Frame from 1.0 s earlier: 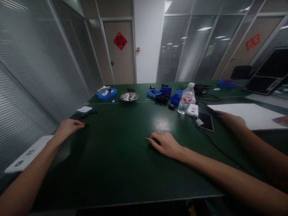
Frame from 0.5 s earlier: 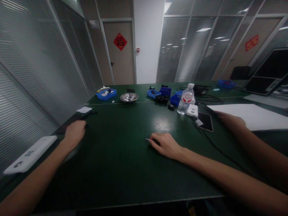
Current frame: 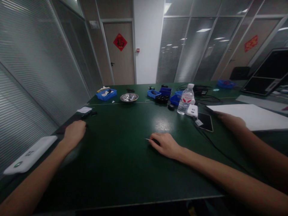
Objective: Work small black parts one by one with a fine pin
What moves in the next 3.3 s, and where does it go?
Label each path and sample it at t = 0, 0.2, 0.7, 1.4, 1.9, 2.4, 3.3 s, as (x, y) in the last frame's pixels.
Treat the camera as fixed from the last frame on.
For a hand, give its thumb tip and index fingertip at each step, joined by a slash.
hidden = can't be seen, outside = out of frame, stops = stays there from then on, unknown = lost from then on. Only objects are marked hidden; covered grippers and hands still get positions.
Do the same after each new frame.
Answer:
small black plastic part with green circuit board: (87, 126) (87, 126) (87, 126) (88, 126) (107, 126) (131, 131) (146, 149)
left hand: (86, 127)/(85, 129) (86, 126)/(84, 129) (85, 125)/(84, 128) (87, 125)/(85, 128) (103, 128)/(105, 126) (120, 134)/(123, 127) unknown

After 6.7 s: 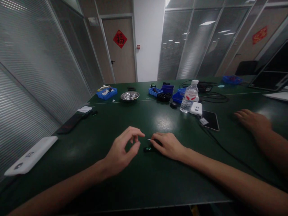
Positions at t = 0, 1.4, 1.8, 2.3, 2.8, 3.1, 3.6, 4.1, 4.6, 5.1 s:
small black plastic part with green circuit board: (148, 149) (143, 145) (144, 145) stops
left hand: (140, 140)/(141, 134) (142, 149)/(144, 146) (142, 149)/(145, 146) (142, 150)/(146, 148) (142, 148)/(146, 146) (142, 147)/(145, 146) (143, 149)/(147, 148) (141, 146)/(145, 144) (142, 149)/(146, 147) (141, 150)/(145, 148)
right hand: (153, 142)/(153, 143) (153, 148)/(150, 146) (153, 147)/(151, 146) (153, 147)/(152, 146) (153, 147)/(152, 146) (153, 146)/(152, 146) (152, 147)/(151, 147) (153, 145)/(152, 145) (154, 147)/(152, 146) (154, 148)/(152, 148)

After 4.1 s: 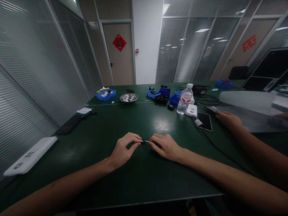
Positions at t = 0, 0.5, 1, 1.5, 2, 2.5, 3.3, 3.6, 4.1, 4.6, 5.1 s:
small black plastic part with green circuit board: (143, 143) (144, 144) (144, 145) (143, 144) (145, 147) (144, 147) (146, 151) (146, 149) (105, 125) (93, 124) (93, 124)
left hand: (139, 144)/(143, 143) (140, 147)/(144, 146) (139, 148)/(143, 146) (139, 147)/(143, 145) (142, 150)/(147, 148) (143, 151)/(147, 142) (144, 153)/(146, 142) (145, 151)/(147, 143) (103, 127)/(103, 122) (87, 122)/(87, 120) (88, 122)/(88, 120)

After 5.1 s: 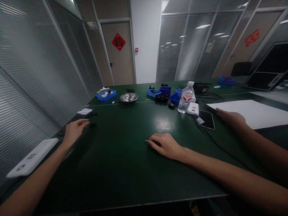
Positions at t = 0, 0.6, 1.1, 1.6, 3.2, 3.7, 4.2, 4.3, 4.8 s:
small black plastic part with green circuit board: (93, 125) (94, 125) (92, 125) (88, 126) (88, 128) stops
left hand: (89, 123)/(88, 120) (93, 125)/(91, 124) (90, 125)/(89, 125) (86, 126)/(86, 126) (90, 127)/(89, 126) stops

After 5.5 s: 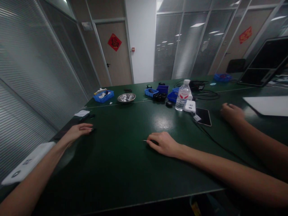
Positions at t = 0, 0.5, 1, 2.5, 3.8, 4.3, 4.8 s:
small black plastic part with green circuit board: (93, 130) (140, 140) (142, 142) (144, 143) stops
left hand: (93, 130)/(92, 126) (139, 139)/(141, 134) (142, 138)/(144, 136) (143, 144)/(144, 142) (142, 143)/(144, 140) stops

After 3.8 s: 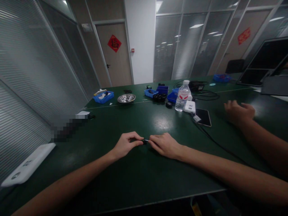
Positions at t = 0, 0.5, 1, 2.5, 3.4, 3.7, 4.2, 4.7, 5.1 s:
small black plastic part with green circuit board: (144, 142) (145, 142) (144, 143) (145, 146) (146, 145) (144, 149) (144, 148) (91, 130) (84, 131)
left hand: (142, 144)/(144, 141) (143, 143)/(144, 141) (143, 144)/(146, 141) (146, 150)/(149, 138) (141, 148)/(148, 137) (138, 142)/(149, 141) (146, 152)/(146, 146) (90, 132)/(91, 130) (82, 129)/(81, 131)
right hand: (150, 143)/(152, 144) (150, 144)/(152, 144) (150, 144)/(151, 145) (151, 141)/(151, 141) (153, 139)/(151, 137) stops

